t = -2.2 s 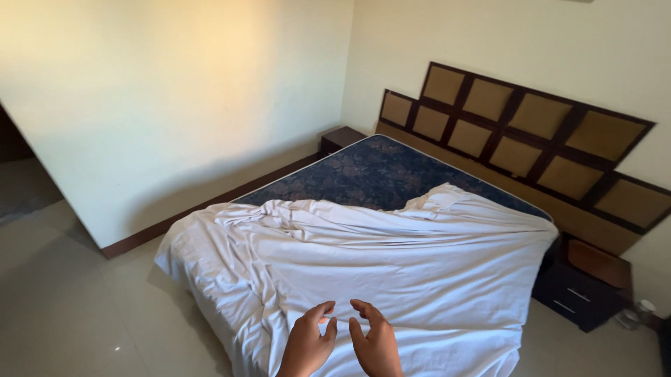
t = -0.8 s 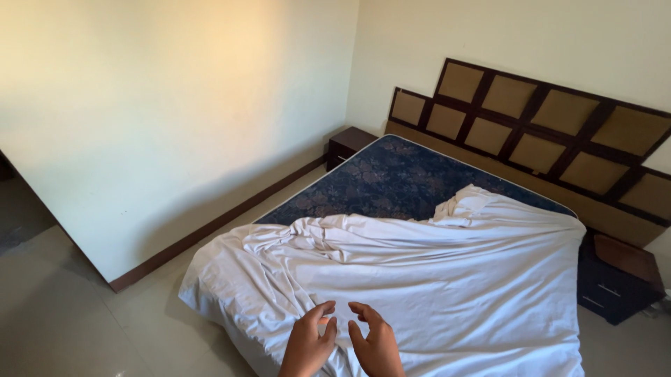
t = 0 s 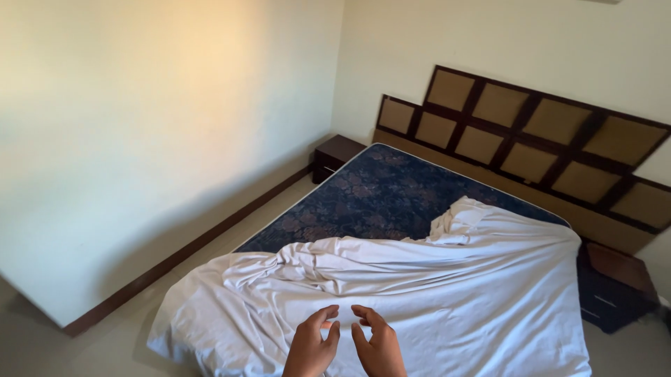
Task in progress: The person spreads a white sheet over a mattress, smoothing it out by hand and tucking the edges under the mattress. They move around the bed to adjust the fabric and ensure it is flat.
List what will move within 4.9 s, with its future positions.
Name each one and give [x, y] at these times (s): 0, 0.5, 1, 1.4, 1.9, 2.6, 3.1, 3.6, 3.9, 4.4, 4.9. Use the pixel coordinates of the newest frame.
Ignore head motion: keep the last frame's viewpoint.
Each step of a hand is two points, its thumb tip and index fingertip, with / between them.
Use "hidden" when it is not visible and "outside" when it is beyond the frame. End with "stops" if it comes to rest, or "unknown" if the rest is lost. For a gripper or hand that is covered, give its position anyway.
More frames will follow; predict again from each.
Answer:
left hand: [338, 324]/[335, 308] [320, 276]/[323, 264] [319, 265]/[322, 253] [302, 263]/[306, 252] [272, 239]/[278, 230] [227, 221]/[235, 213] [223, 224]/[232, 216] [209, 202]/[219, 197] [199, 192]/[210, 187] [201, 188]/[213, 184] [203, 180]/[216, 176]
right hand: [354, 326]/[355, 307] [333, 286]/[339, 272] [334, 277]/[340, 263] [314, 270]/[318, 256] [283, 245]/[288, 233] [238, 230]/[246, 220] [233, 228]/[242, 217] [216, 207]/[227, 199] [203, 198]/[215, 191] [206, 193]/[218, 187] [208, 184]/[219, 179]

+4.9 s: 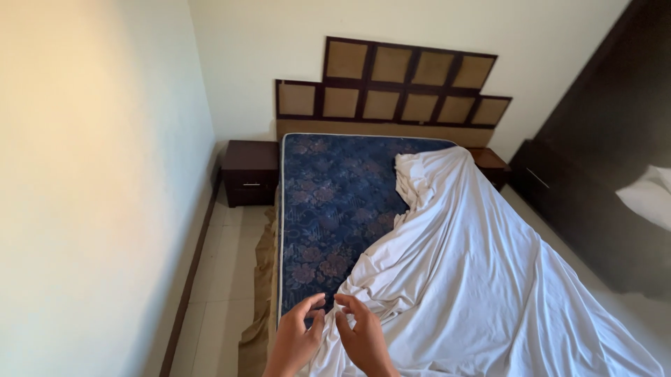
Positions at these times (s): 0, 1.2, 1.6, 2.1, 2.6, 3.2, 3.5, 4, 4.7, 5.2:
left hand: [322, 313]/[321, 295] [276, 281]/[282, 269] [284, 263]/[291, 254] [273, 218]/[282, 215] [283, 212]/[292, 208] [309, 184]/[317, 182] [312, 170]/[321, 168] [299, 150]/[309, 150] [315, 147]/[323, 146] [336, 145]/[344, 146]
right hand: [337, 314]/[337, 297] [292, 291]/[298, 275] [295, 271]/[301, 257] [282, 237]/[291, 228] [289, 219]/[298, 211] [315, 187]/[323, 182] [318, 178]/[326, 171] [305, 162]/[313, 158] [321, 153]/[328, 148] [341, 152]/[348, 148]

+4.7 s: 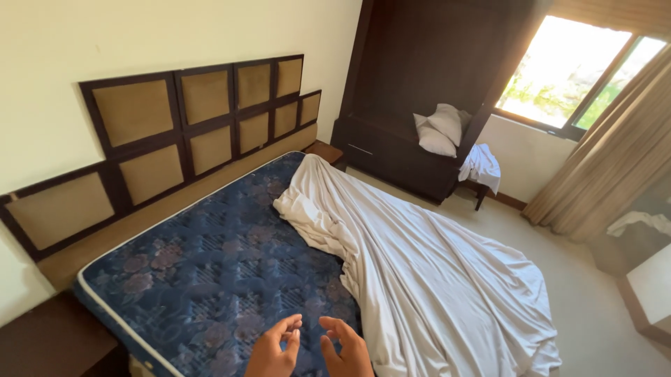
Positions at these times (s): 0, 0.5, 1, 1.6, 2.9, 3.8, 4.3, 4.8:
left hand: [298, 333]/[298, 316] [307, 295]/[309, 284] [263, 256]/[270, 250] [241, 242]/[250, 239] [227, 215]/[239, 213] [242, 225]/[252, 223] [259, 229]/[269, 229] [293, 214]/[303, 214]
right hand: [324, 339]/[324, 321] [327, 303]/[327, 288] [282, 269]/[287, 258] [258, 257]/[266, 247] [235, 229]/[246, 222] [261, 240]/[271, 234] [276, 249]/[287, 244] [309, 234]/[318, 230]

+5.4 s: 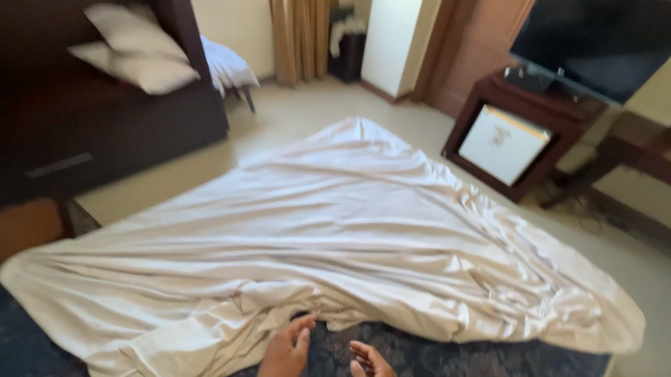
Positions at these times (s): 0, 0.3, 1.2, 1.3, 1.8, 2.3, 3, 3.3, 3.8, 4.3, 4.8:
white bed sheet: [351, 236] [351, 236] [270, 244] [262, 249] [250, 281] [257, 278] [262, 267] [282, 274] [268, 294] [269, 297] [281, 295]
left hand: [306, 331]/[311, 319] [266, 351]/[266, 341] [245, 354]/[227, 335] [249, 359]/[227, 333] [252, 363]/[236, 341] [248, 358]/[234, 338] [241, 373]/[243, 364] outside outside outside outside
right hand: [353, 358]/[355, 341] [312, 363]/[312, 347] [261, 352]/[247, 322] [260, 361]/[244, 333] [263, 363]/[254, 346] [259, 365]/[250, 340] [263, 357]/[258, 356] outside outside outside outside

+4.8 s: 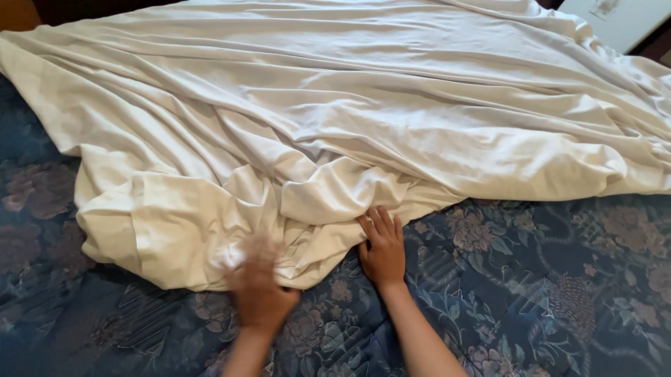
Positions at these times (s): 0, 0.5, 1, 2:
white bed sheet: [346, 110] [358, 108] [370, 121] [370, 136]
left hand: [289, 275]/[274, 241] [294, 280]/[307, 259] [304, 315]/[309, 306] outside/[403, 329]
right hand: [366, 239]/[361, 216] [367, 245]/[370, 245] [382, 307]/[382, 304] [448, 310]/[448, 282]

